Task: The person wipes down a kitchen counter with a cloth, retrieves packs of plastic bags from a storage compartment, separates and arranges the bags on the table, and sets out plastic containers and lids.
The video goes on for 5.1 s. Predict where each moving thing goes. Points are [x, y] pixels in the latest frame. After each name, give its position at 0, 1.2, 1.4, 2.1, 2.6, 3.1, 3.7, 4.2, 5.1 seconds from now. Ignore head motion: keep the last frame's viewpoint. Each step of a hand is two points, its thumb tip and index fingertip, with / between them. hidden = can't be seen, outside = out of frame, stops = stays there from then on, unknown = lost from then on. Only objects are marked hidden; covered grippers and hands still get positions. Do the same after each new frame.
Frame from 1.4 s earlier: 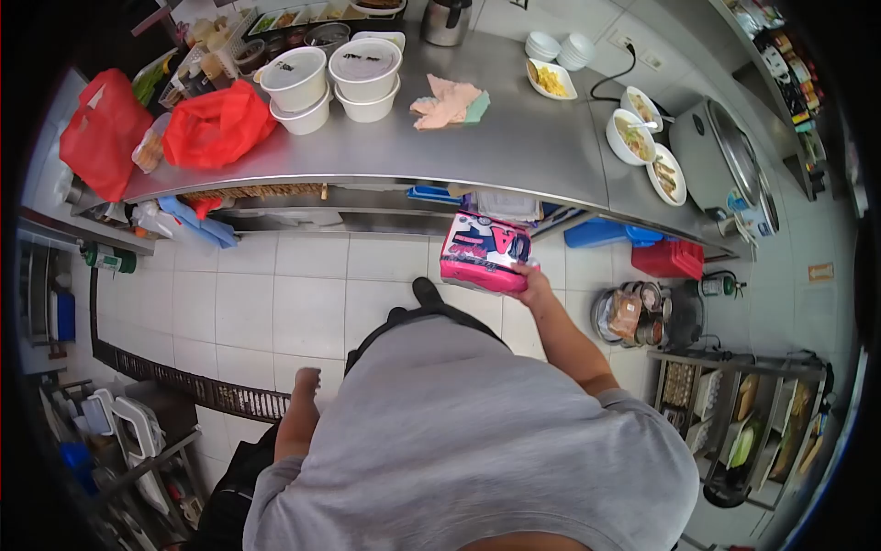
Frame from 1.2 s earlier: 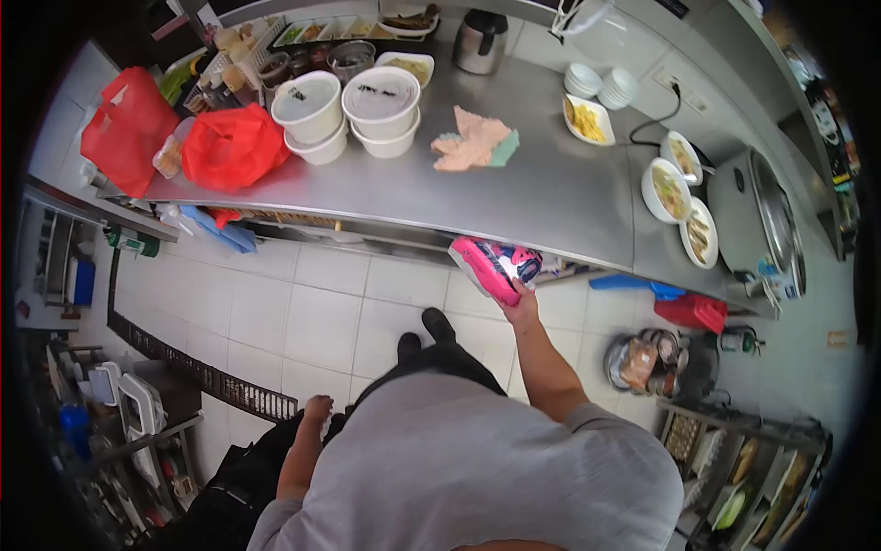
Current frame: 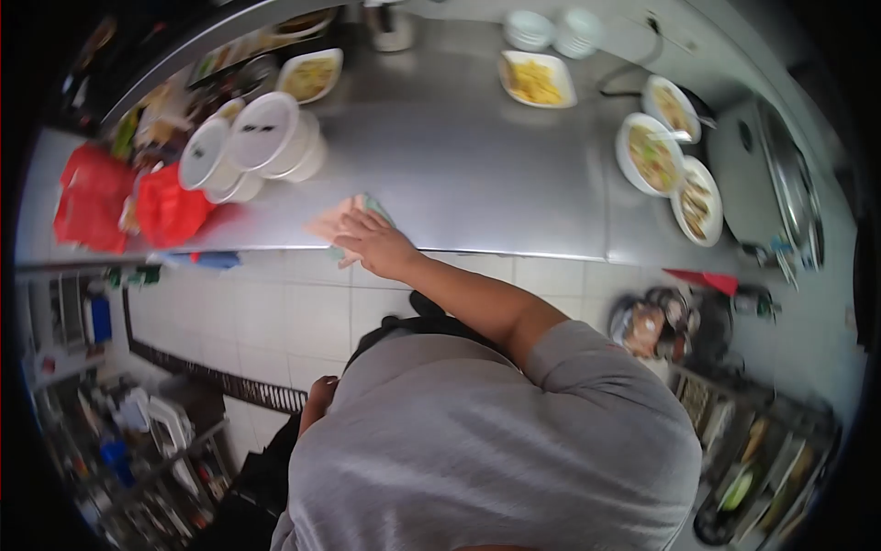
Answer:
peach and green cloth: [347, 223] [432, 172] [557, 176] [576, 191] [576, 191] [576, 191] [576, 191] [571, 192] [397, 208]
left hand: [335, 378]/[332, 374] [329, 315]/[328, 320] [387, 270]/[380, 279] [515, 182]/[507, 164] [503, 187]/[495, 169] [502, 187]/[495, 169] [502, 187]/[495, 171] [499, 188]/[492, 171] [369, 383]/[369, 383]
right hand: [369, 257]/[346, 237] [435, 208]/[433, 178] [549, 198]/[558, 171] [682, 76]/[679, 75] [658, 39]/[655, 42] [716, 192]/[719, 184] [693, 201]/[692, 204] [627, 211]/[620, 193] [380, 256]/[363, 226]

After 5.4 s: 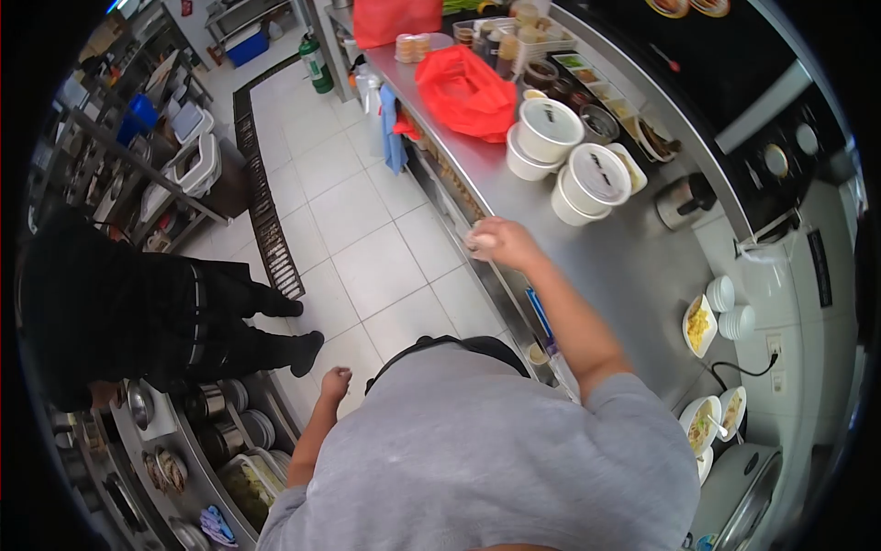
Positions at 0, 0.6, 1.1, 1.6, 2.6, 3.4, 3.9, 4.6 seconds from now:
peach and green cloth: [480, 244] [593, 268] [593, 268] [593, 268] hidden hidden hidden hidden
pack of clear plastic bags: hidden hidden hidden hidden [416, 197] [375, 238] [390, 238] [338, 211]
large pack of plastic bags with blue print: hidden hidden hidden hidden hidden [437, 226] [412, 201] [360, 217]
left hand: [349, 373]/[348, 371] [336, 277]/[335, 294] [348, 203]/[342, 216] [410, 186]/[414, 205] [412, 201]/[402, 198] [370, 243]/[359, 240] [387, 241]/[375, 237] [340, 212]/[341, 222]
right hand: [487, 255]/[484, 239] [441, 216]/[432, 193] [418, 179]/[424, 167] [416, 247]/[421, 243] [414, 231]/[424, 215] [443, 234]/[454, 232] [412, 211]/[412, 214] [351, 234]/[360, 225]

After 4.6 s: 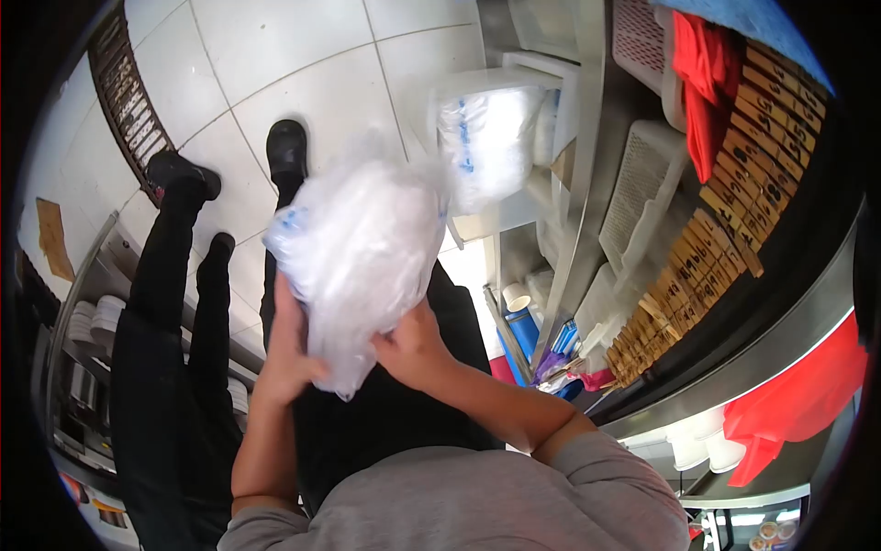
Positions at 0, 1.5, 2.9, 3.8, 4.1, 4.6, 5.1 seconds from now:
pack of clear plastic bags: [285, 234] [285, 236] [388, 301] [384, 302] [383, 305] hidden outside
large pack of plastic bags with blue print: [365, 255] [332, 263] [431, 383] [430, 379] [427, 387] [360, 453] hidden
small pack of plastic bags with blue print: [489, 145] [475, 171] [325, 481] [293, 463] [308, 520] outside outside
flat pack of plastic bags with blue print: hidden [527, 133] [527, 133] [531, 166] [525, 205] [620, 471] [630, 463]
left hand: [328, 335]/[296, 252] [301, 310]/[270, 285] [333, 377]/[317, 353] [318, 370]/[304, 347] [311, 369]/[296, 346] outside/[223, 529] unknown
right hand: [356, 342]/[367, 278] [464, 260]/[467, 247] [460, 227]/[450, 197] [531, 193]/[536, 177] [565, 262]/[567, 263] [656, 517]/[663, 504] [594, 490]/[599, 474]

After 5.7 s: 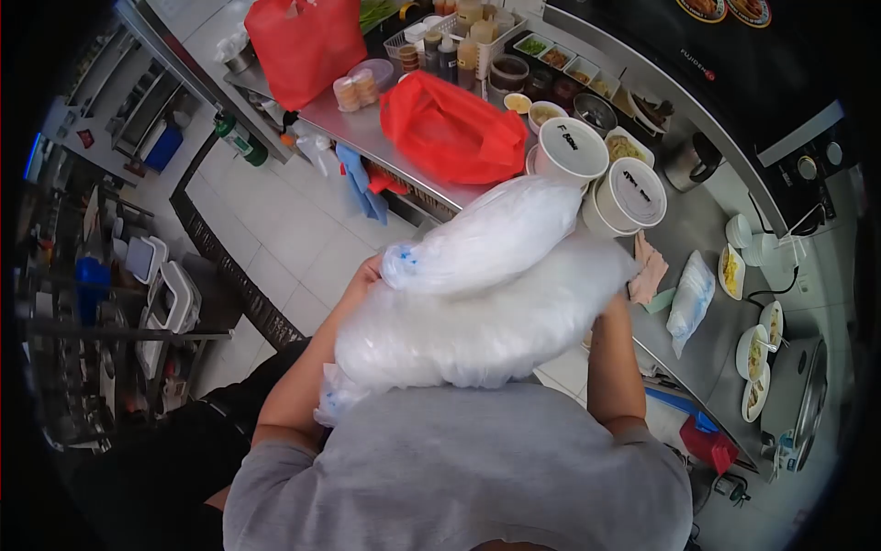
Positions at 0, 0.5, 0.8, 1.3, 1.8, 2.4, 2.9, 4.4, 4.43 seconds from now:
pack of clear plastic bags: [489, 234] [576, 253] [612, 376] [615, 383] [611, 391] [536, 318] [447, 237] [444, 257] [445, 259]
large pack of plastic bags with blue print: [475, 326] [531, 313] [683, 330] [709, 345] [707, 358] [658, 366] [606, 358] [535, 368] [534, 368]
small pack of plastic bags with blue print: [339, 397] [403, 359] [365, 357] [420, 303] [448, 262] [448, 262] hidden hidden hidden
left hand: [412, 281]/[416, 250] [477, 259]/[482, 245] [408, 323]/[417, 326] [396, 257]/[389, 267] [463, 321]/[449, 321] [620, 371]/[635, 342] [389, 243]/[396, 214] [461, 268]/[455, 250] [461, 269]/[456, 251]
right hand: [593, 236]/[577, 214] [674, 299]/[659, 277] [720, 386]/[711, 364] [729, 411]/[725, 390] [722, 427]/[723, 407] [692, 387]/[688, 358] [669, 372]/[660, 348] [572, 368]/[571, 365] [570, 369]/[570, 365]

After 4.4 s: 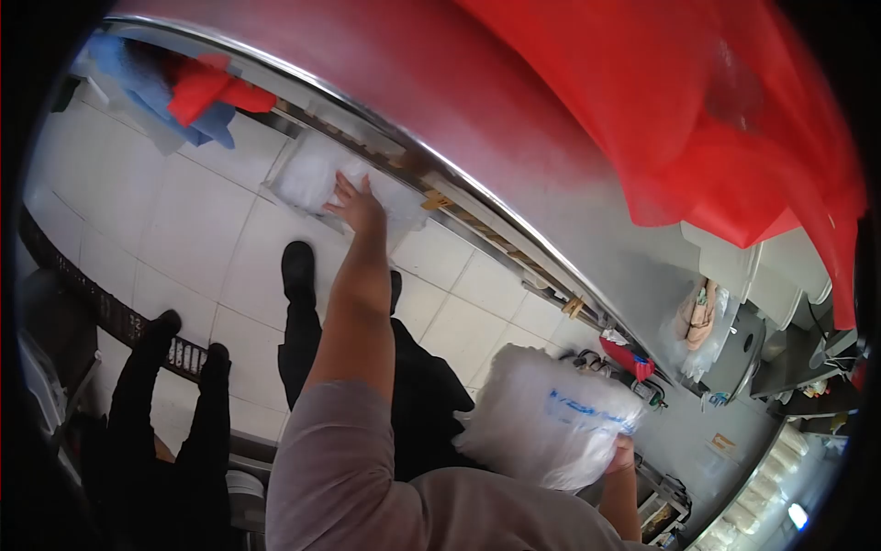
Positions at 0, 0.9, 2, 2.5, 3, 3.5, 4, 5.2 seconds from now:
left hand: [373, 204]/[362, 174] [488, 424]/[487, 384] unknown

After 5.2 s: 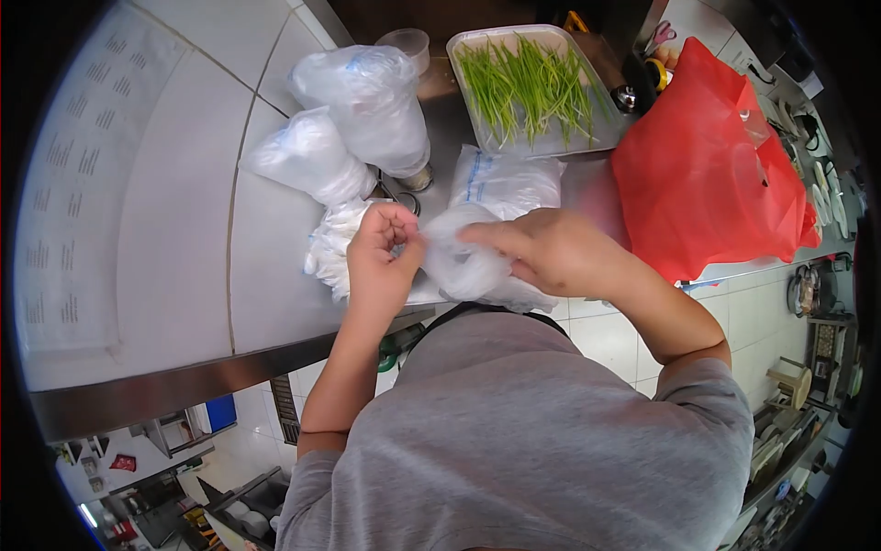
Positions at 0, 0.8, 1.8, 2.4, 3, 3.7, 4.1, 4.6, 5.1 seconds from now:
large pack of plastic bags with blue print: [465, 252] [459, 257] [384, 293] [324, 381] [419, 386] [302, 62] [303, 118] [294, 134] [347, 155]
left hand: [419, 239]/[413, 219] [387, 271]/[383, 270] [399, 323]/[378, 298] [190, 429]/[175, 400] [297, 283]/[316, 265] [296, 157]/[299, 137] [328, 194]/[325, 178] [268, 163]/[248, 128] [369, 193]/[357, 176]
right hand: [517, 271]/[502, 257] [519, 287]/[515, 281] [423, 312]/[421, 299] [319, 174]/[284, 159] [328, 197]/[299, 149] [330, 95]/[320, 94] [363, 133]/[352, 133] [313, 146]/[313, 107] [362, 211]/[351, 173]

